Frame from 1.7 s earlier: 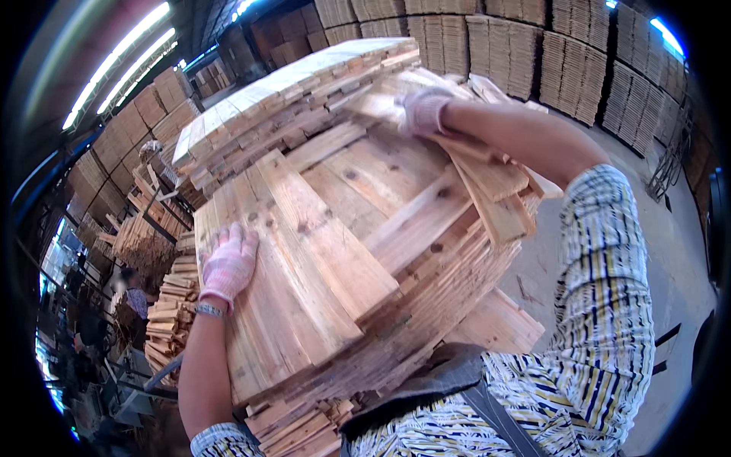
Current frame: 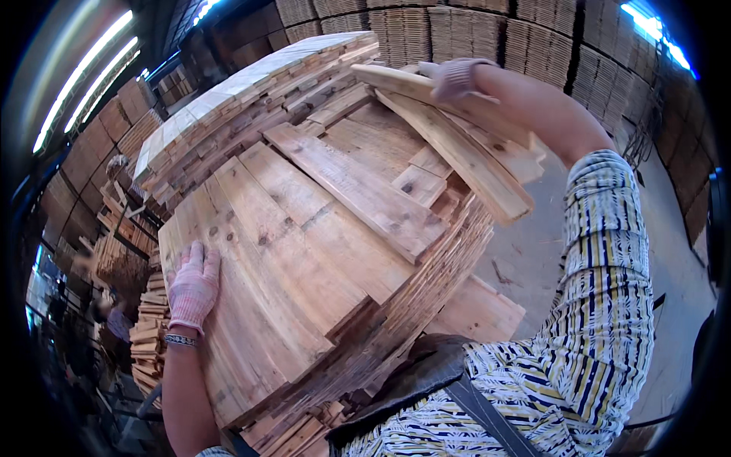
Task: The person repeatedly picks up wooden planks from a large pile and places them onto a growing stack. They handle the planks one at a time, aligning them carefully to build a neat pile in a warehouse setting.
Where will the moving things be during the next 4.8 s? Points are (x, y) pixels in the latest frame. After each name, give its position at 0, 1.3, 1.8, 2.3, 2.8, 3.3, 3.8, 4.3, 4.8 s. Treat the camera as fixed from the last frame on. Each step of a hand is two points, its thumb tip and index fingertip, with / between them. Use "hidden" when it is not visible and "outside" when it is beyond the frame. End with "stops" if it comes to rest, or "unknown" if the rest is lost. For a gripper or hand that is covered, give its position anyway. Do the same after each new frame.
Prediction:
yellowish wooden plank: (457, 154) (446, 151) (448, 131) (399, 173) (394, 170) stops
light tan wooden plank: (440, 101) (436, 93) (441, 93) (375, 138) (349, 151) (300, 248) stops
pale plank with dark knot: hidden hidden hidden hidden hidden (471, 125) (469, 133) (469, 133) (455, 145)
smooth tan wooden plank: hidden hidden hidden hidden hidden hidden (478, 75) (473, 83) (502, 153)
whitish wooden plank: hidden hidden hidden hidden hidden hidden (480, 59) (473, 72) (462, 98)
left hand: (212, 257)/(194, 245) (213, 252)/(196, 242) (210, 256)/(194, 245) (211, 257)/(194, 247) (204, 260)/(186, 250) (196, 265)/(180, 253) (182, 267)/(168, 245) (419, 102)/(368, 97) (461, 115)/(414, 100)
right hand: (430, 107)/(421, 78) (416, 137)/(411, 97) (401, 84)/(397, 76) (350, 150)/(349, 121) (304, 150)/(296, 126) (426, 111)/(422, 80) (469, 61)/(471, 54) (465, 68)/(466, 73) (455, 68)/(453, 76)

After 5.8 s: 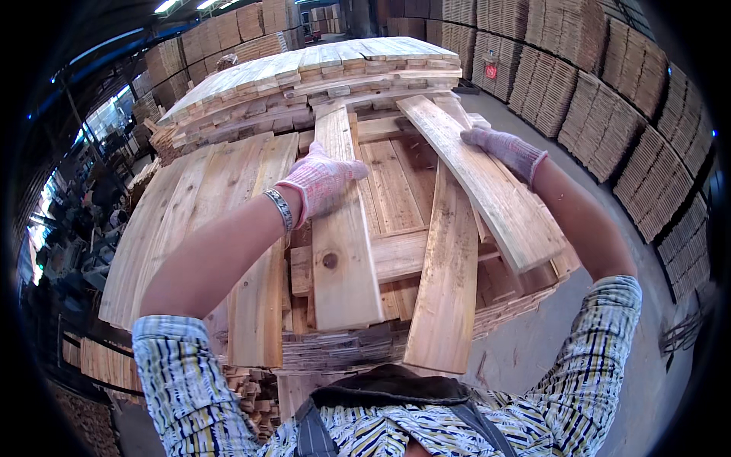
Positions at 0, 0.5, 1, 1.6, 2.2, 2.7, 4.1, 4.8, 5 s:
pale plank with dark knot: (340, 223) (206, 248) (212, 245) (214, 245) (209, 249) (211, 245) (211, 241) (206, 246) (213, 243)
smooth tan wooden plank: (503, 211) (482, 223) (358, 272) (402, 223) (400, 248) (403, 232) stops
red-streaked wooden plank: hidden hidden hidden hidden hidden (487, 182) (482, 184) (434, 208) (439, 201)
whitish wooden plank: (480, 177) (470, 190) (337, 241) (420, 173) (418, 203) (490, 174) (494, 175) (444, 194) (492, 179)
left hand: (357, 164)/(337, 154) (223, 206)/(207, 178) (236, 201)/(222, 177) (233, 203)/(220, 180) (231, 205)/(219, 182) (233, 203)/(221, 181) (230, 207)/(221, 182) (224, 211)/(215, 185) (229, 208)/(219, 181)
right hand: (461, 134)/(466, 130) (439, 143)/(442, 154) (306, 172)/(333, 160) (392, 109)/(387, 116) (385, 190)/(396, 145) (464, 168)/(473, 127) (379, 190)/(409, 159) (423, 189)/(439, 159) (468, 172)/(480, 153)

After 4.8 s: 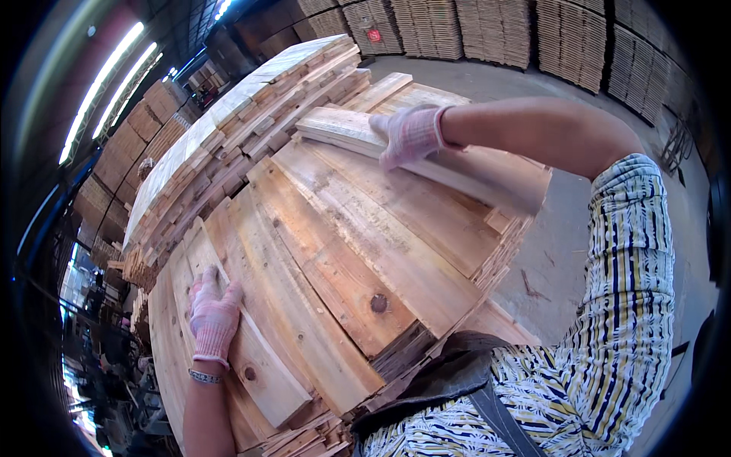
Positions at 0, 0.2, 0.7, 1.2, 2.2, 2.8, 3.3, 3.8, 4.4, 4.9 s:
light tan wooden plank: hidden hidden hidden hidden (196, 344) (269, 266) (521, 277) (452, 236) (466, 228) (291, 340)
pale plank with dark knot: (238, 329) (241, 322) (235, 327) (223, 278) (451, 109) (474, 94) stops
whitish wooden plank: (417, 149) (447, 113) (441, 137) (448, 133) stops
left hand: (233, 287)/(210, 270) (236, 283)/(211, 265) (236, 288)/(208, 271) (208, 193)/(225, 188) (204, 326)/(184, 313) (196, 158)/(219, 134) (273, 247)/(286, 197) (248, 257)/(241, 235) (248, 256)/(242, 235) (194, 289)/(203, 274)
right hand: (394, 157)/(390, 125) (422, 121)/(421, 99) (423, 113)/(431, 101) (307, 171)/(308, 149) (460, 109)/(457, 95) (241, 158)/(264, 132) (587, 206)/(556, 200) (495, 200)/(513, 201) (486, 200)/(513, 202) (344, 416)/(300, 428)

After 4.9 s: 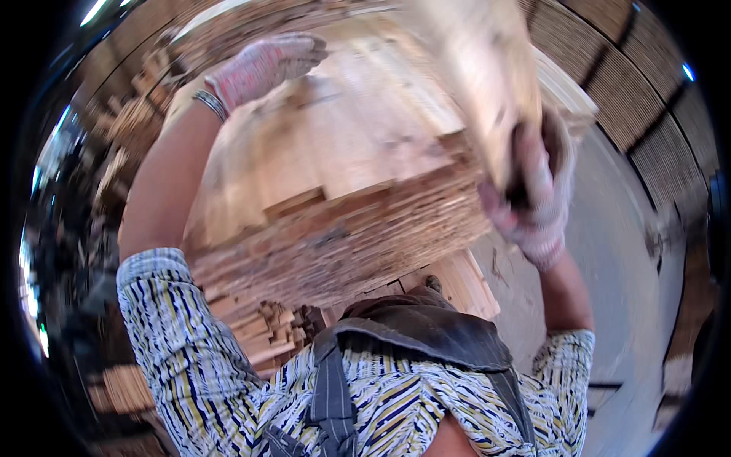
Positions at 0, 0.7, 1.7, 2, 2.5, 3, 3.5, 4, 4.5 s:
light tan wooden plank: (485, 74) (287, 234) (265, 140) (312, 83) (390, 99) stops
pale plank with dark knot: (554, 60) (554, 60) (554, 60) (554, 60) (554, 60) (537, 56) (548, 62) (575, 59) (575, 59)
left hand: (290, 56)/(306, 49) (156, 187)/(173, 195) (161, 175)/(178, 186) (162, 192)/(162, 175) (182, 191)/(184, 166) (174, 188)/(167, 174) (173, 179)/(164, 168) (165, 191)/(154, 181) (160, 202)/(147, 195)
right hand: (486, 173)/(517, 116) (325, 227)/(290, 238) (398, 196)/(340, 167) (337, 127)/(306, 58) (428, 23)/(423, 19) (544, 59)/(547, 65) (551, 60)/(555, 58) (556, 115)/(543, 95) (582, 85)/(562, 62)

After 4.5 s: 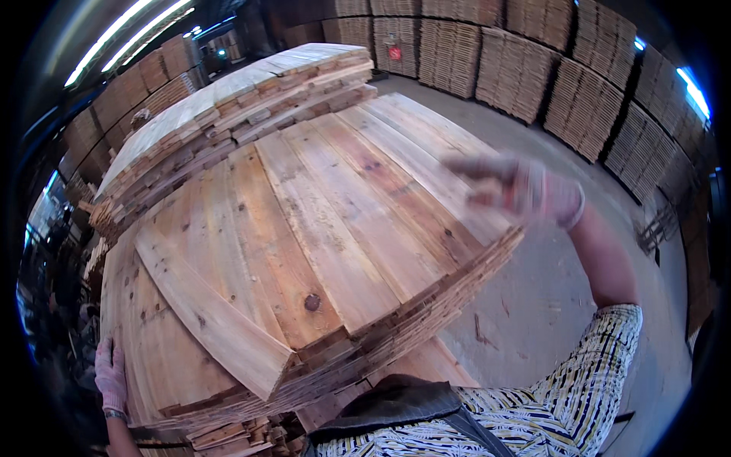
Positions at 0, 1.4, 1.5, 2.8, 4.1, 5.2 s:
light tan wooden plank: (211, 318) hidden hidden (308, 448) (311, 444) (97, 406)
narrow pale wooden plank: hidden outside outside outside outside (93, 420)
left hand: (117, 348)/(109, 337) outside/(163, 450) outside/(159, 448) outside outside (172, 447)/(161, 434)
right hand: (479, 203)/(454, 163) (107, 429)/(91, 408) (114, 447)/(97, 428) (304, 445)/(310, 443) (304, 448)/(306, 444) (147, 436)/(111, 387)

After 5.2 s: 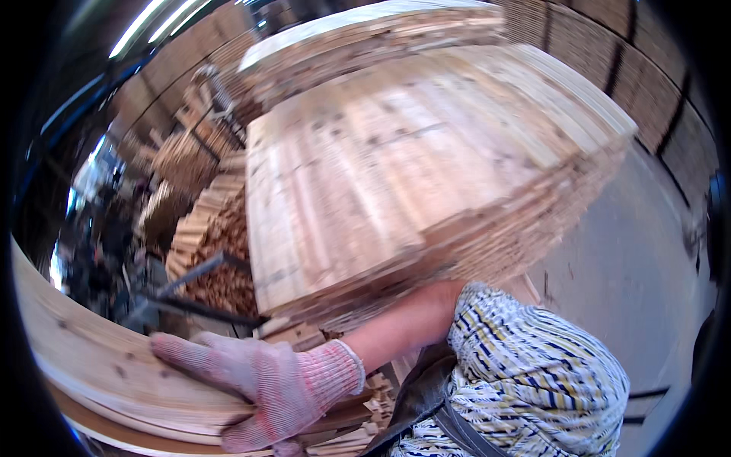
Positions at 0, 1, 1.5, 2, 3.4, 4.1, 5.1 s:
light tan wooden plank: (126, 371) outside (519, 96) (531, 97) hidden hidden hidden
narrow pale wooden plank: (114, 406) (125, 39) (356, 121) (274, 112) (336, 66) (333, 59) (269, 48)
knotted tan wooden plank: (114, 432) (107, 11) (364, 190) (360, 187) (360, 187) (360, 187) (352, 219)
left hand: (279, 433)/(248, 411) (123, 2)/(128, 10) (323, 208)/(320, 122) (309, 109)/(295, 86) (309, 85)/(302, 64) (321, 79)/(311, 54) (422, 233)/(368, 173)
right hand: (242, 429)/(166, 330) outside (549, 113)/(521, 71) (567, 115)/(534, 65) (470, 37)/(450, 28) (477, 31)/(465, 20) (587, 88)/(559, 57)

